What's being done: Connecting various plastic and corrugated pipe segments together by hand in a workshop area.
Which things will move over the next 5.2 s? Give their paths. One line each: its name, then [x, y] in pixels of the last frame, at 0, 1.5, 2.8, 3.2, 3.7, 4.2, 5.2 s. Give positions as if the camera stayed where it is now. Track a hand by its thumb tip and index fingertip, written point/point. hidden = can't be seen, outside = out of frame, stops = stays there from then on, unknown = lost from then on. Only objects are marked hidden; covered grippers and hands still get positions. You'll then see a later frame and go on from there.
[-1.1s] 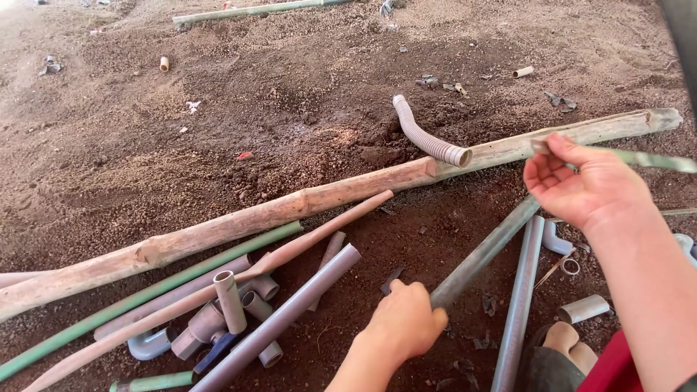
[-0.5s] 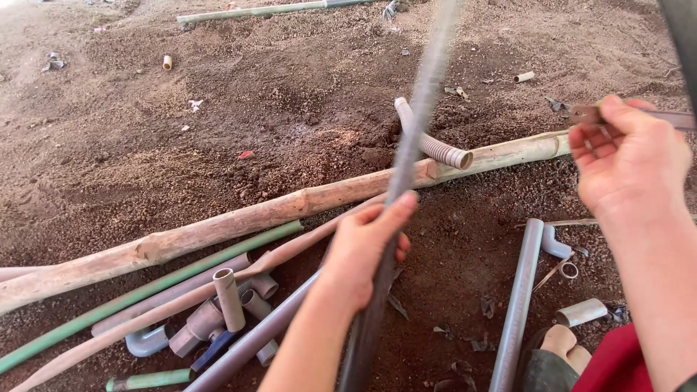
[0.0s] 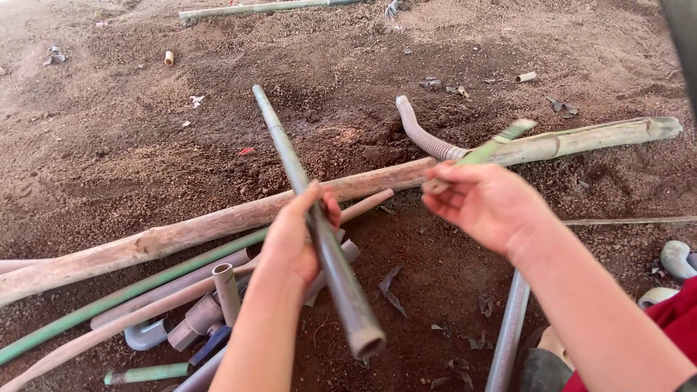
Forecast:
long dark grey-green pipe: [305, 196] [315, 178] [472, 262] stops
flat metal blade: [479, 155] [437, 164] [382, 205] [378, 208] [384, 206] [424, 275] [384, 294]
shorter grey PVC pipe: [514, 310] [514, 310] [514, 310] [504, 310] [538, 203] [509, 197] [428, 190]
left hand: [320, 188]/[326, 194] [331, 194]/[322, 172] [384, 206]/[377, 203] [373, 205]/[371, 200] [384, 201]/[383, 197] [420, 286]/[416, 278] [365, 259]/[355, 245]
right hand: [438, 172]/[435, 165] [398, 202]/[399, 198] [416, 217]/[427, 279] [478, 307]/[498, 318] [540, 198]/[519, 212] [488, 191]/[479, 190] [422, 182]/[413, 190]

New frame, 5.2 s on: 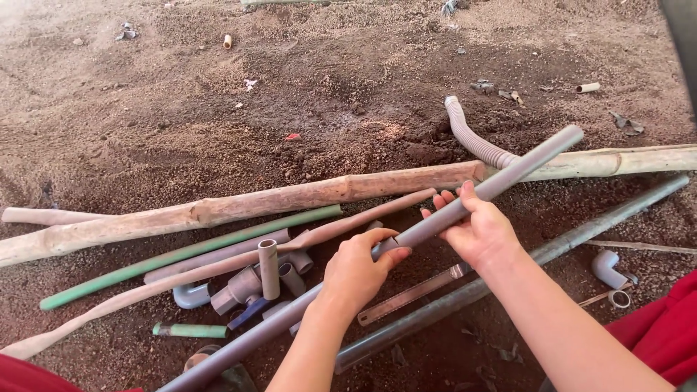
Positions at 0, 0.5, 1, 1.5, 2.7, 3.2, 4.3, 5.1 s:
shorter grey PVC pipe: [490, 188] [489, 181] [489, 185] [479, 127] [489, 170] [485, 175] [479, 182] [504, 123]
long purplish-grey PVC pipe: [272, 327] [275, 327] [279, 325] [276, 324] [282, 317] [284, 322] [284, 319] [313, 312]
left hand: [409, 251]/[399, 237] [415, 264]/[400, 243] [413, 264]/[402, 244] [412, 265]/[398, 244] [407, 248]/[395, 228] [413, 259]/[404, 239] [416, 249]/[402, 234] [433, 262]/[424, 256]
right hand: [469, 183]/[459, 191] [472, 176]/[461, 182] [474, 179]/[461, 186] [497, 189]/[499, 171] [459, 197]/[512, 167] [424, 204]/[447, 196] [427, 197]/[436, 199] [424, 222]/[432, 204]

